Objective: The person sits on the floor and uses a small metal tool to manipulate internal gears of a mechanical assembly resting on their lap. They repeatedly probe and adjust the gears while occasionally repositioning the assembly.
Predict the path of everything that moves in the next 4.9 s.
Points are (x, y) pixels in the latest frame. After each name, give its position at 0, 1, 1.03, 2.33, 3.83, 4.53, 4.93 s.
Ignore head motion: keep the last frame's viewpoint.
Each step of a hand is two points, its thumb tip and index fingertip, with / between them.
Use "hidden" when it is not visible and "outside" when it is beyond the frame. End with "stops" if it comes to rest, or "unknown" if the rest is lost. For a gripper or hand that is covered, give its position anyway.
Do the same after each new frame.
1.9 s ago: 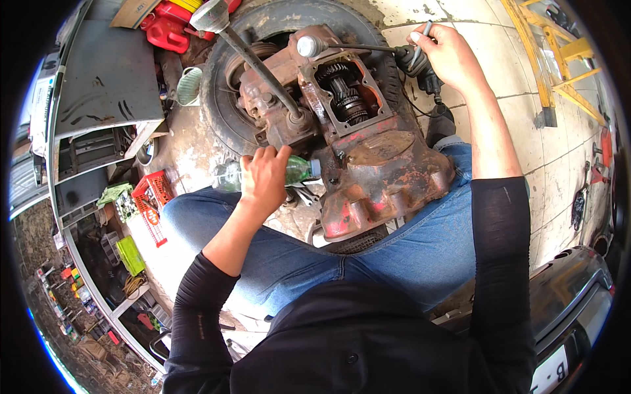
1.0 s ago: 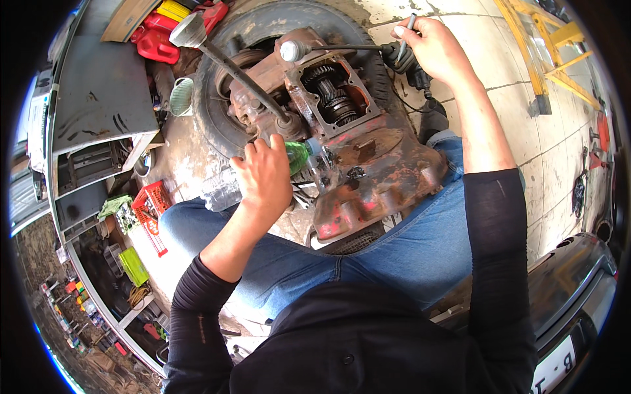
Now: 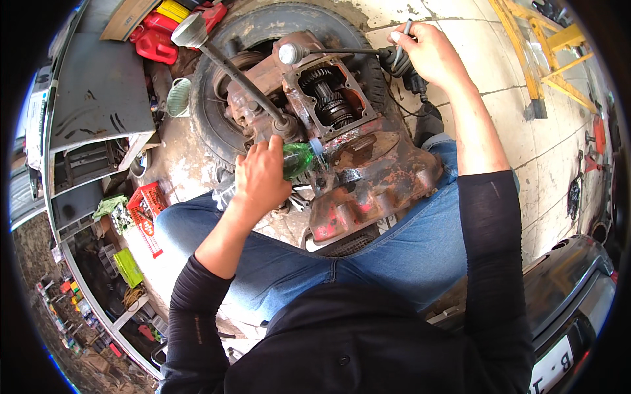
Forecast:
clear plastic bottle with blue cap and green liquid: (266, 169) (235, 70) (237, 66) (240, 60) stops
thin metal-handled brush tool: (402, 43) (387, 69) (388, 70) (351, 83) (348, 81) stops
left hand: (279, 177)/(277, 149) (259, 66)/(232, 53) (262, 66)/(236, 52) (251, 124)/(248, 128) stops
right hand: (394, 36)/(397, 38) (385, 60)/(387, 62) (385, 60)/(387, 62) (351, 77)/(348, 76) (343, 76)/(343, 76) stops

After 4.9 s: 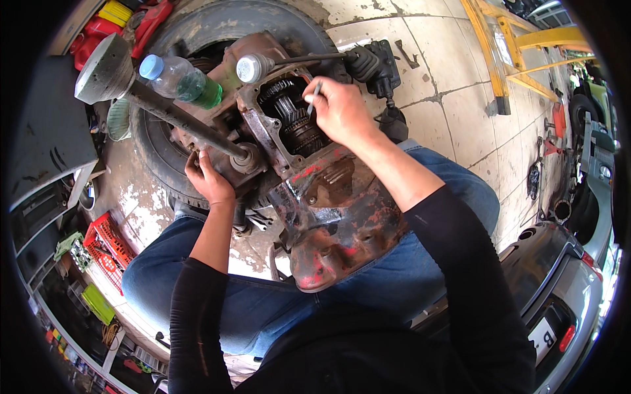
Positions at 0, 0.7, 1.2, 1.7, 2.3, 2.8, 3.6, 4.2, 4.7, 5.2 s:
thin metal-handled brush tool: (314, 98) (314, 95) (319, 102) (329, 94) (306, 112) (299, 113) (324, 99) (313, 99) stops
right hand: (313, 96)/(311, 95) (308, 97)/(307, 96) (314, 100)/(315, 98) (322, 92)/(322, 94) (303, 107)/(304, 106) (296, 114)/(297, 112) (321, 97)/(321, 96) (309, 96)/(308, 97) (310, 100)/(307, 98) (316, 97)/(313, 96)

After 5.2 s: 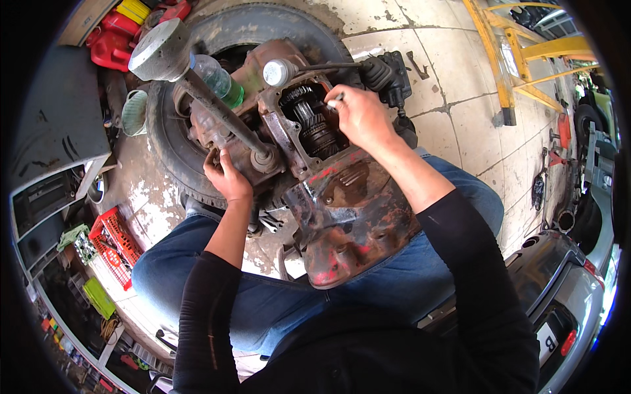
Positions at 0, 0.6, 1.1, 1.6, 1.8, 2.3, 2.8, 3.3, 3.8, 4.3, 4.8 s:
thin metal-handled brush tool: (334, 100) (331, 109) (331, 109) (328, 109) (327, 105) (323, 112) (321, 113) (321, 119) (320, 112) (323, 107) (331, 98)
right hand: (336, 103)/(332, 102) (329, 106)/(326, 104) (326, 105)/(325, 103) (324, 110)/(322, 108) (322, 108)/(321, 106) (322, 117)/(317, 113) (316, 116)/(314, 114) (315, 121)/(312, 119) (317, 113)/(313, 110) (322, 107)/(321, 104) (326, 99)/(326, 99)

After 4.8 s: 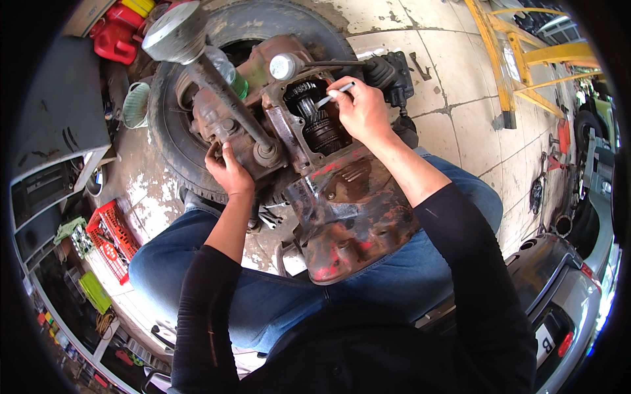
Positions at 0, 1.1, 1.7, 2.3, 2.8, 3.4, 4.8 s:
thin metal-handled brush tool: (334, 95) (331, 86) (333, 88) (324, 77) (322, 83) (320, 87) (310, 91)
right hand: (329, 96)/(329, 96) (327, 88)/(328, 85) (330, 85)/(329, 83) (324, 73)/(323, 71) (321, 80)/(319, 76) (319, 83)/(317, 81) (311, 93)/(307, 90)

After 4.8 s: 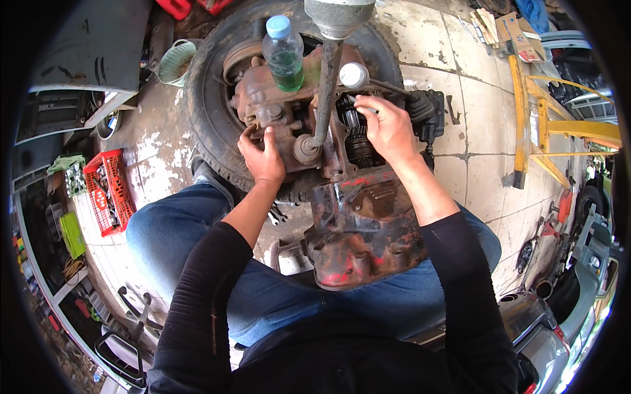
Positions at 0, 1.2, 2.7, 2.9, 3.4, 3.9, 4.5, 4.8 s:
thin metal-handled brush tool: (363, 105) (374, 105) (364, 115) (372, 106) (369, 106) (376, 101) (376, 102) (374, 106)
left hand: (269, 127)/(252, 125) (264, 129)/(251, 127) (267, 132)/(251, 129) (268, 129)/(253, 127) (266, 129)/(252, 126) (265, 129)/(251, 128) (259, 129)/(249, 126) (256, 128)/(248, 126)

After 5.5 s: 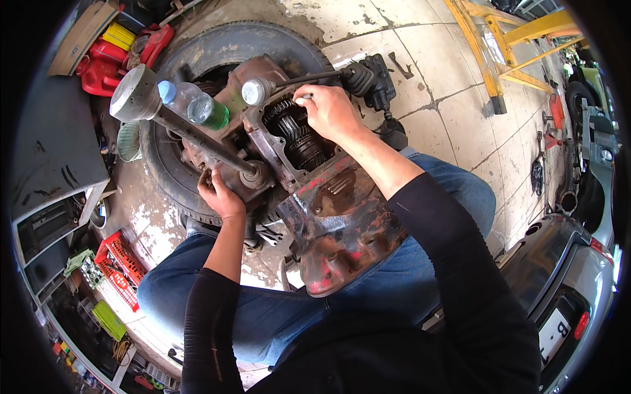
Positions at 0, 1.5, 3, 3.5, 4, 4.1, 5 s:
thin metal-handled brush tool: (304, 98) (296, 103) (296, 104) (298, 95) (302, 87) (293, 91) (289, 101)
right hand: (300, 102)/(298, 102) (296, 99)/(294, 97) (296, 100)/(296, 99) (295, 93)/(299, 92) (298, 85)/(299, 86) (291, 90)/(293, 90) (285, 100)/(288, 98)

